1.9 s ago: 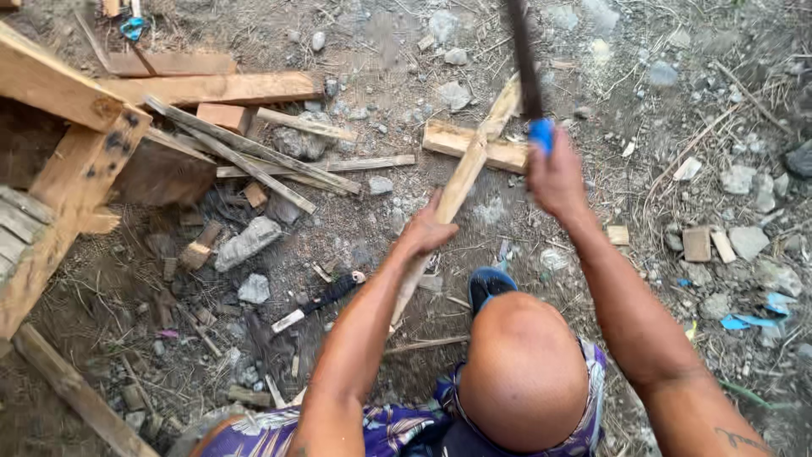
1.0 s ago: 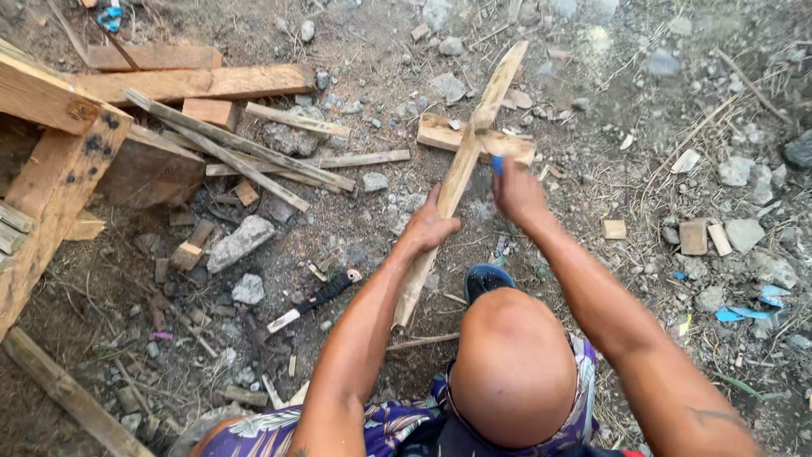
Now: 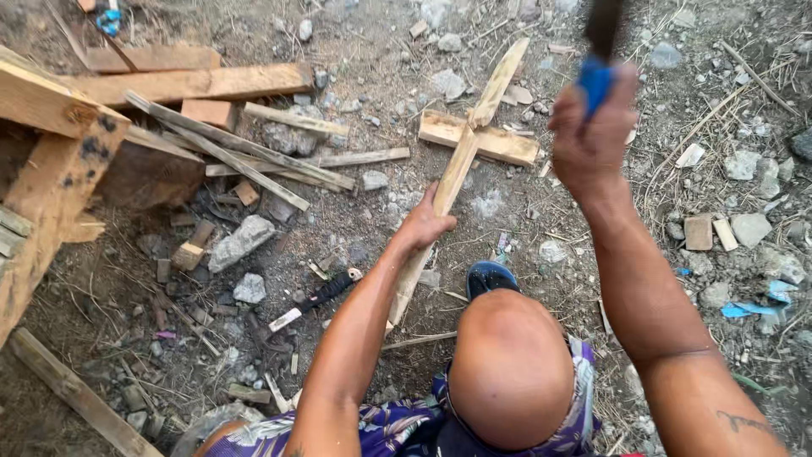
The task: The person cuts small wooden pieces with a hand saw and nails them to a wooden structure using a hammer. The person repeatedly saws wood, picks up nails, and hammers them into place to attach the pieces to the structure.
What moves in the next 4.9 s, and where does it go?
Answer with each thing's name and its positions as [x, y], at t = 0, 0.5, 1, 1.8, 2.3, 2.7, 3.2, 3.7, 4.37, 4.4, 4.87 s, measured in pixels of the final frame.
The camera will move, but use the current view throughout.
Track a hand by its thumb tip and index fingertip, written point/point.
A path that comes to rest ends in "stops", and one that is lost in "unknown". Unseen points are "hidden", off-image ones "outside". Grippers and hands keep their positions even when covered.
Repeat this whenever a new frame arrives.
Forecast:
machete with blue handle: [601, 36] [498, 81] [465, 118] [469, 124] [472, 132] [468, 145] [499, 93] [491, 176] [472, 134] [468, 131] [473, 100]
split bamboo slat: [450, 188] [449, 197] [455, 196] [458, 195] [444, 199] [436, 205] [447, 203] [454, 199] [452, 209] [451, 207] [450, 196]
left hand: [447, 230]/[428, 188] [441, 233]/[424, 182] [451, 230]/[428, 178] [458, 239]/[434, 189] [436, 236]/[445, 205] [439, 235]/[437, 211] [461, 235]/[428, 184] [463, 233]/[434, 183] [438, 224]/[456, 220] [437, 224]/[456, 221] [464, 231]/[426, 182]
right hand: [567, 97]/[578, 94] [523, 157]/[528, 146] [487, 178]/[500, 169] [491, 194]/[503, 182] [521, 171]/[525, 153] [499, 173]/[501, 158] [510, 169]/[515, 156] [486, 192]/[501, 182] [525, 154]/[525, 140] [526, 151]/[525, 137] [495, 175]/[505, 169]

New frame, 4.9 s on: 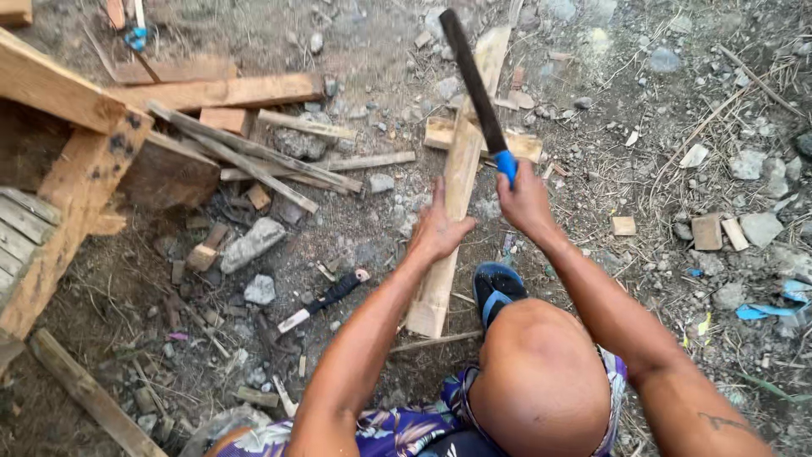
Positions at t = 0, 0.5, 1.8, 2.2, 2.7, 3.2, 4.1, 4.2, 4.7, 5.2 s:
machete with blue handle: [480, 99] [494, 157] [571, 79] [479, 90] [477, 85] [471, 85] [483, 118] [484, 93] [469, 116] [453, 128]
split bamboo slat: [457, 193] [461, 193] [445, 214] [449, 223] [453, 222] [459, 222] [458, 213] [456, 204] [448, 207] [446, 209]
left hand: [471, 226]/[433, 179] [472, 230]/[445, 185] [447, 192]/[425, 147] [451, 187]/[428, 148] [454, 178]/[432, 144] [464, 174]/[436, 144] [465, 170]/[442, 136] [463, 164]/[440, 134] [458, 165]/[436, 135] [442, 167]/[423, 139]
right hand: [501, 172]/[510, 166] [520, 175]/[527, 149] [507, 150]/[520, 138] [491, 159]/[504, 143] [489, 158]/[502, 143] [488, 161]/[501, 142] [483, 171]/[495, 159] [491, 163]/[502, 151] [480, 181]/[493, 169] [473, 176]/[484, 164]

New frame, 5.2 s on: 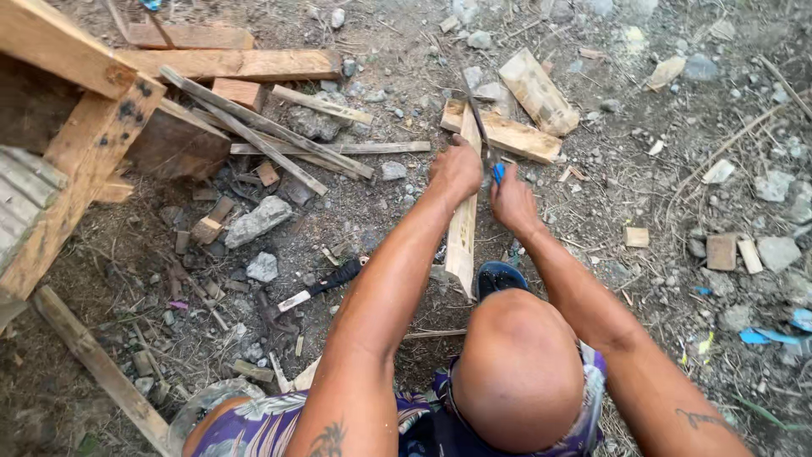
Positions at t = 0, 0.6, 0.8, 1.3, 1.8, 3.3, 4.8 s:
machete with blue handle: [480, 124] [390, 197] stops
split bamboo slat: [464, 207] [289, 139] [167, 185] [33, 187] [21, 173] [16, 215] [45, 171]
claw hammer with black grip: [315, 289] [315, 289] [315, 289] [315, 289] [315, 289] [315, 289] [212, 254]
left hand: [464, 163]/[447, 132] [267, 119]/[241, 88] [144, 208]/[113, 184] [254, 411]/[238, 412] [255, 400]/[247, 404] [84, 283]/[106, 261] [38, 231]/[48, 220]
right hand: [497, 175]/[509, 163] [309, 177]/[297, 152] [179, 201]/[156, 165] [48, 165]/[22, 134] [37, 143]/[6, 99] [19, 139]/[45, 144] [211, 242]/[209, 214]

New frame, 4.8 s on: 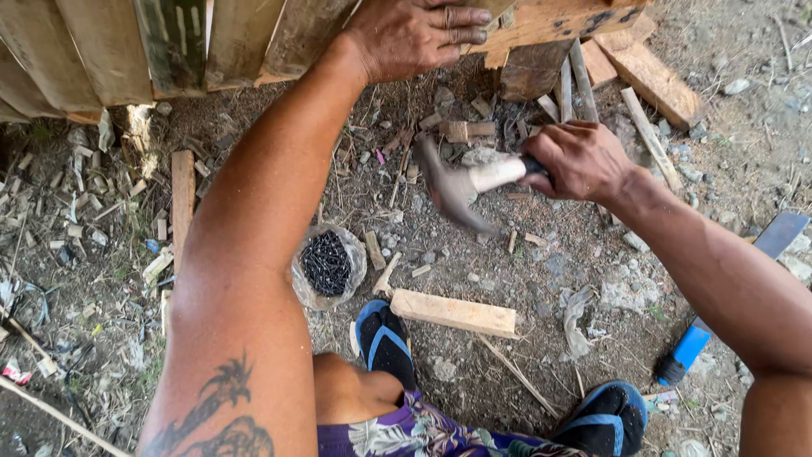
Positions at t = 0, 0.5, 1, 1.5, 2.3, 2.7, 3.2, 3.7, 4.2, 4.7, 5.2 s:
split bamboo slat: [495, 13] [475, 14] [483, 0] outside [491, 10] [479, 18] hidden hidden hidden [447, 44] [447, 44]
claw hammer with black grip: [497, 174] [492, 132] [503, 96] [490, 106] [494, 99] [479, 152] [473, 174] [429, 231] [418, 214] [419, 192] [419, 187]
left hand: [439, 43]/[448, 42] [423, 21]/[462, 28] [423, 31]/[476, 31] [431, 52]/[486, 32] [441, 49]/[486, 23] [421, 17]/[484, 18] [331, 188]/[333, 182] [340, 268]/[329, 257] [334, 269]/[330, 260] [324, 278]/[326, 275] [324, 275]/[322, 273]
right hand: [524, 171]/[539, 149] [520, 140]/[544, 129] [528, 134]/[552, 113] [511, 138]/[529, 126] [517, 131]/[535, 111] [506, 149]/[527, 120] [490, 191]/[512, 178] [442, 245]/[456, 237] [434, 237]/[447, 237] [424, 224]/[433, 228] [431, 222]/[437, 229]

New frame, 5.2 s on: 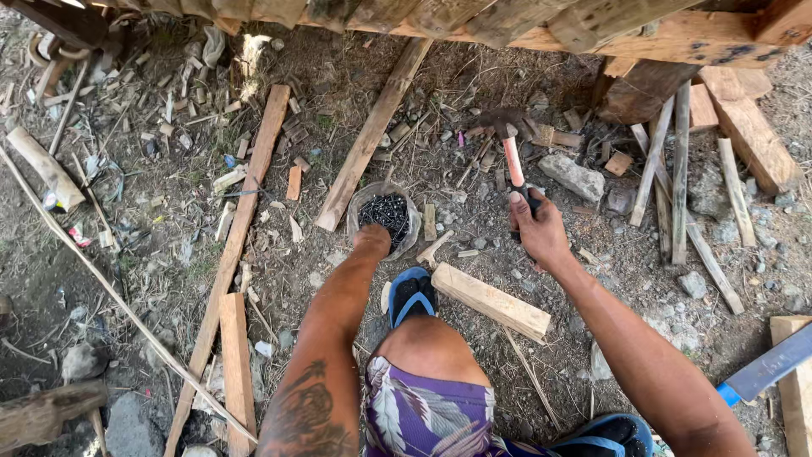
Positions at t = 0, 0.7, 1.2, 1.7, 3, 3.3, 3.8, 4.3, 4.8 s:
split bamboo slat: [606, 20] outside outside outside outside outside outside hidden hidden
claw hammer with black grip: [514, 165] [757, 83] outside outside outside outside outside [551, 194] [554, 188]
left hand: [383, 235]/[381, 234] [697, 25]/outside outside outside outside outside outside [391, 229]/[386, 223] [397, 231]/[402, 225]
right hand: [516, 199]/[516, 211] [712, 128]/[682, 131] outside outside outside outside outside [558, 211]/[564, 217] [556, 211]/[555, 225]

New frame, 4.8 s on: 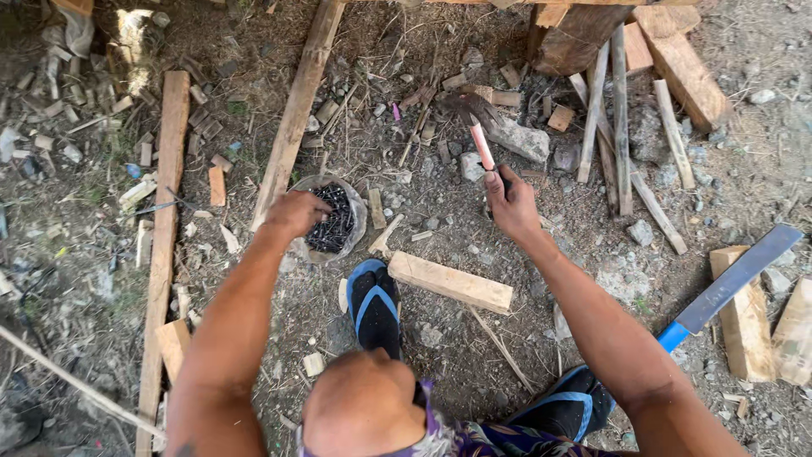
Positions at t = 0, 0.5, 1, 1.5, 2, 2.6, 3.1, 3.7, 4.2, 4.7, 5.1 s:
claw hammer with black grip: [483, 150] [573, 116] [552, 92] [544, 98] [566, 144] [543, 65] [543, 52] [451, 159] hidden hidden hidden
left hand: [329, 215]/[334, 207] [489, 29]/[485, 30] [463, 33]/[459, 36] [453, 42]/[450, 44] [440, 42]/[439, 44] [437, 46]/[439, 47] [435, 58]/[437, 57] [423, 86]/[425, 79] [268, 176]/[273, 163] [143, 304]/[135, 293] [117, 331]/[80, 329]
right hand: [487, 175]/[489, 188] [597, 130]/[613, 132] [594, 111]/[611, 103] [575, 123]/[597, 111] [581, 119]/[597, 102] [592, 76]/[607, 78] [588, 74]/[607, 66] [474, 167]/[487, 151] [282, 215]/[281, 206] [220, 279]/[224, 280] [128, 324]/[132, 333]

